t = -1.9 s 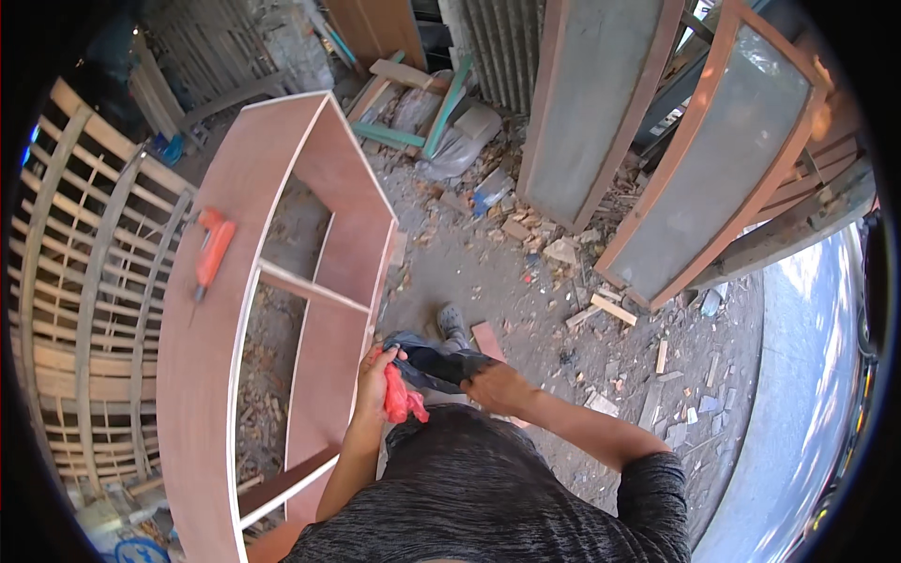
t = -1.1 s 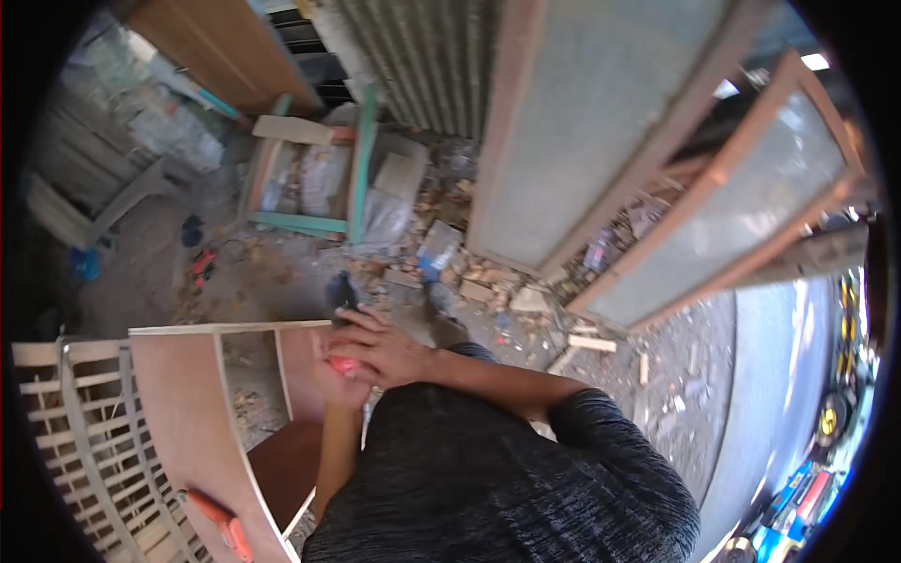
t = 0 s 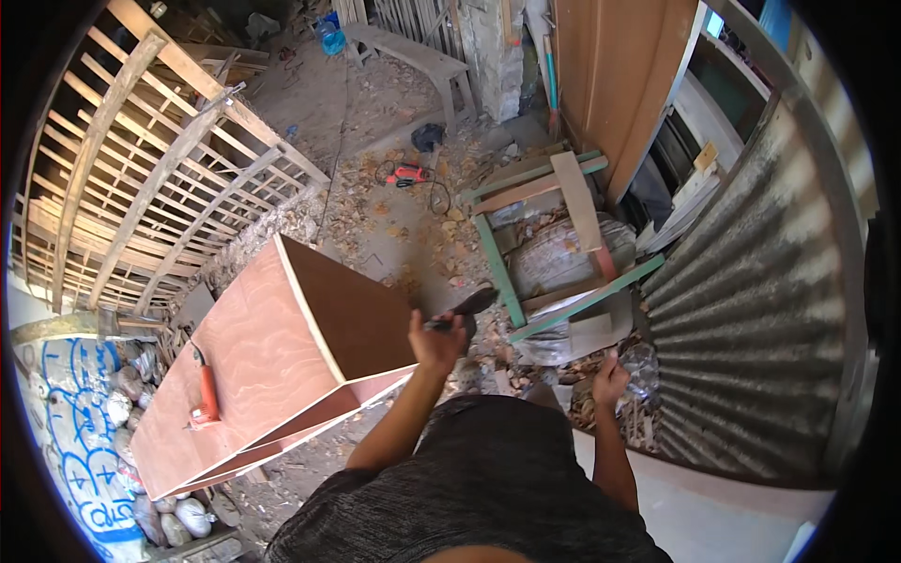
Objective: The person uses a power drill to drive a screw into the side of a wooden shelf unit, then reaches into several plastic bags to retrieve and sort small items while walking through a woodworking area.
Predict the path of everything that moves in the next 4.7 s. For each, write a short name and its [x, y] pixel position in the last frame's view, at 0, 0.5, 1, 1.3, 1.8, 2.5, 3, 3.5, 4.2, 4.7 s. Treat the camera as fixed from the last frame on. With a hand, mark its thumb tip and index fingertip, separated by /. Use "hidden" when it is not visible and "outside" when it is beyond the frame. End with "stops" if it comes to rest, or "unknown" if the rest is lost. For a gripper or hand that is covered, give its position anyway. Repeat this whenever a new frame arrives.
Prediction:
small black plastic bag: [469, 305] [432, 263] [367, 166] [336, 134] [287, 167] [298, 173] [329, 131] [343, 93] [259, 102] [266, 69]
left hand: [413, 310]/[437, 320] [388, 268]/[404, 273] [354, 182]/[360, 186] [311, 151]/[315, 152] [278, 171]/[282, 175] [292, 181]/[301, 186] [330, 135]/[334, 132] [342, 98]/[346, 93] [265, 99]/[267, 96] [257, 74]/[259, 72]
right hand: [610, 352]/[605, 371] [625, 385]/[634, 382] [564, 273]/[569, 275] [508, 208]/[516, 207] [452, 151]/[458, 154] [333, 103]/[336, 106] [314, 82]/[316, 84] [321, 70]/[323, 72] [322, 48]/[328, 50] [309, 28]/[314, 30]

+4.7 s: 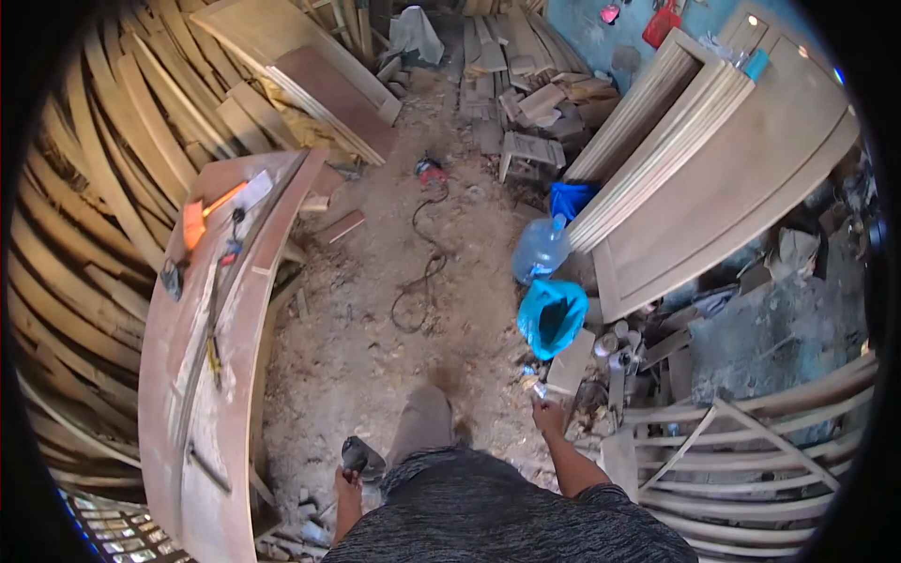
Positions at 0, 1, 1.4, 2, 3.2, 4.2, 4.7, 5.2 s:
small black plastic bag: [362, 456] [405, 118] [418, 62] [433, 30] [441, 9] outside outside outside
left hand: [334, 466]/[342, 473] [388, 114]/[391, 119] [407, 57]/[406, 62] [427, 22]/[425, 28] [436, 1]/[439, 6] outside outside [439, 6]/[443, 6]
right hand: [533, 400]/[539, 410] [516, 191]/[520, 198] [475, 56]/[474, 58] [449, 37]/[452, 35] [454, 14]/[456, 14] outside outside outside

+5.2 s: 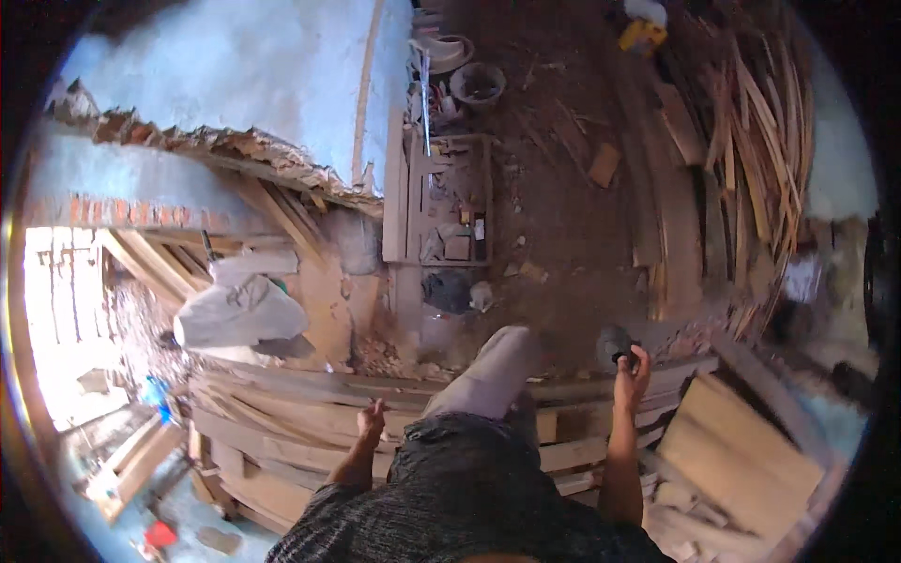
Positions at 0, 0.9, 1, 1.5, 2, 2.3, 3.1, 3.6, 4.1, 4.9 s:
small black plastic bag: [614, 346] [668, 206] hidden hidden hidden hidden hidden [675, 189] [703, 218] [743, 225]
left hand: [384, 400]/[391, 412] [609, 382]/[617, 388] [614, 379]/[621, 383] [611, 397]/[616, 399] [622, 415]/[623, 416] [630, 425]/[629, 425] [635, 432]/[628, 428] [640, 390]/[637, 387] [669, 434]/[669, 430] [657, 393]/[652, 404]
right hand: [620, 355]/[629, 346] [673, 178]/[676, 176] [666, 177]/[670, 173] [743, 243]/[746, 236] [751, 275]/[755, 264] [751, 281]/[754, 268] [746, 267]/[747, 247] [697, 246]/[681, 228] [753, 254]/[743, 241] [765, 241]/[748, 239]

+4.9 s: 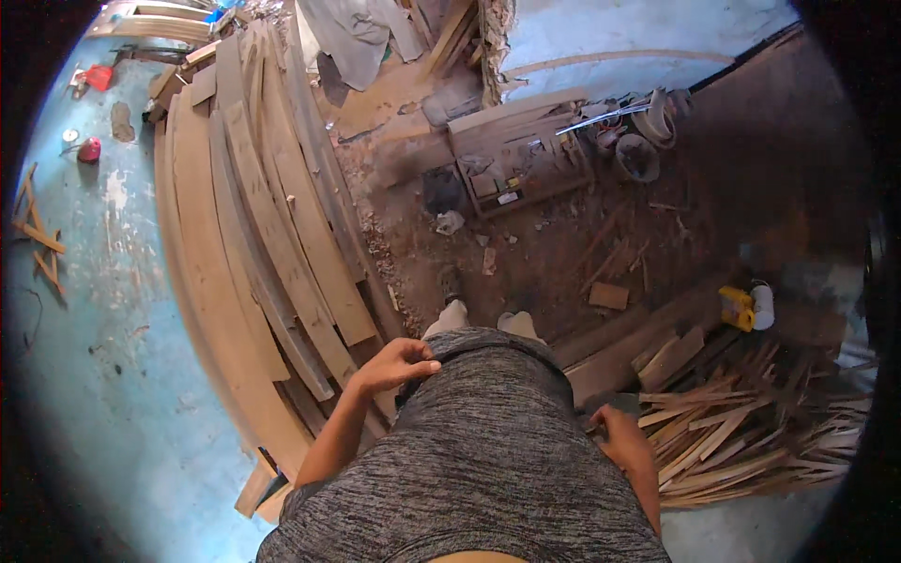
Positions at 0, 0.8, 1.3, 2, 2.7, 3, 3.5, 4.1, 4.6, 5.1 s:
small black plastic bag: [608, 408] [454, 294] [437, 264] [410, 213] [404, 221] [402, 219] [426, 222] hidden hidden hidden
left hand: [438, 367]/[426, 372] [458, 304]/[445, 250] [443, 276]/[431, 274] [391, 223]/[396, 221] [378, 216]/[379, 211] [382, 213]/[384, 209] [403, 203]/[422, 202] [417, 204]/[426, 196] [413, 202]/[414, 191] [413, 200]/[416, 192]
right hand: [603, 436]/[599, 418] [455, 305]/[448, 290] [439, 272]/[440, 266] [426, 199]/[426, 195] [461, 186]/[460, 169] [449, 187]/[449, 173] [451, 210]/[448, 209] [458, 229]/[455, 229] [465, 222]/[459, 221] [462, 222]/[458, 221]

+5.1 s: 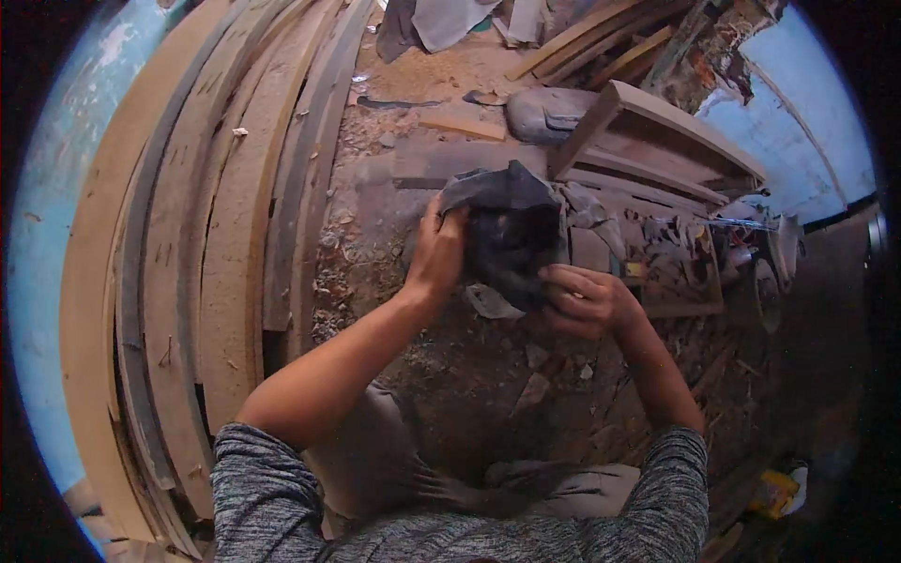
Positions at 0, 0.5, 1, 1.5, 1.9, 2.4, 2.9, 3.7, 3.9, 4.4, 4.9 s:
large black plastic bag: [504, 229] [502, 226] [444, 201] [453, 203] [448, 210] [440, 210] [433, 211] [483, 227] [500, 214] [596, 232] [512, 202]
clear plastic bag: [491, 303] [491, 303] [491, 303] [601, 208] [659, 189] [692, 193] [503, 366] [555, 265] [549, 257] [587, 290] [602, 274]
left hand: [462, 200]/[471, 188] [445, 194]/[475, 193] [383, 188]/[430, 182] [383, 183]/[434, 175] [383, 189]/[435, 182] [384, 193]/[425, 186] [366, 188]/[400, 181] [418, 194]/[458, 193] [474, 216]/[500, 227] [460, 197]/[491, 215] [447, 205]/[490, 208]
right hand: [560, 316]/[554, 309] [556, 308]/[552, 300] [539, 264]/[545, 229] [610, 199]/[595, 187] [660, 183]/[628, 175] [685, 183]/[677, 167] [511, 358]/[504, 339] [549, 272]/[576, 216] [520, 276]/[561, 189] [577, 247]/[593, 208] [559, 270]/[590, 211]

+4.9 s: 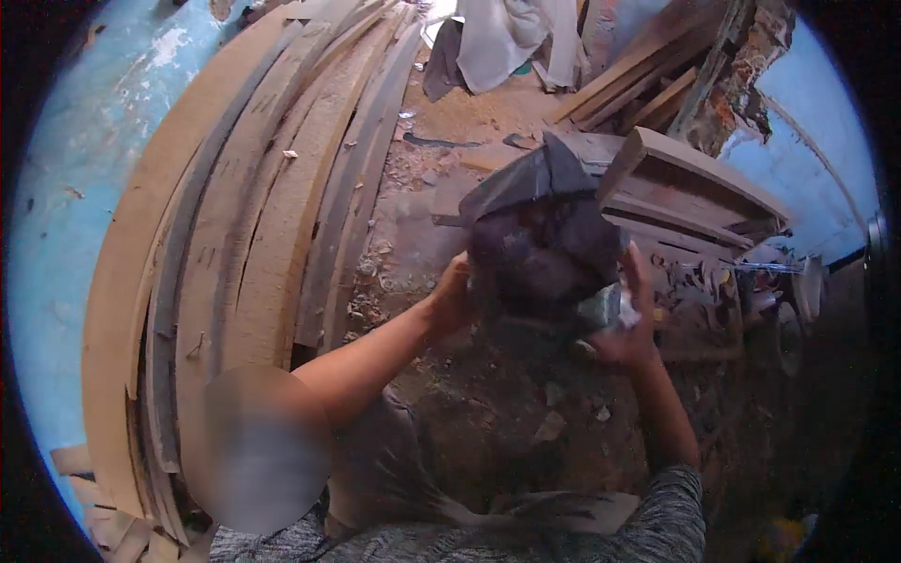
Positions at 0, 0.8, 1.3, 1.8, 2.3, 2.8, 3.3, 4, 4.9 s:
large black plastic bag: [539, 242] [531, 254] [566, 284] [559, 289] [538, 270] [515, 278] [514, 283] [507, 276] [541, 249]
clear plastic bag: [614, 310] [488, 425] stops
left hand: [478, 240]/[519, 246] [476, 238]/[508, 241] [517, 264]/[524, 247] [497, 237]/[518, 254] [457, 232]/[483, 243] [462, 240]/[495, 255] [469, 242]/[496, 253] [501, 247]/[526, 246] [500, 244]/[523, 259]
right hand: [578, 307]/[610, 253] [570, 292]/[566, 278] [532, 280]/[532, 270] [530, 274]/[529, 270] [535, 261]/[529, 266] [574, 252]/[537, 255] [572, 290]/[556, 291] [572, 343]/[557, 321] [577, 332]/[556, 306]

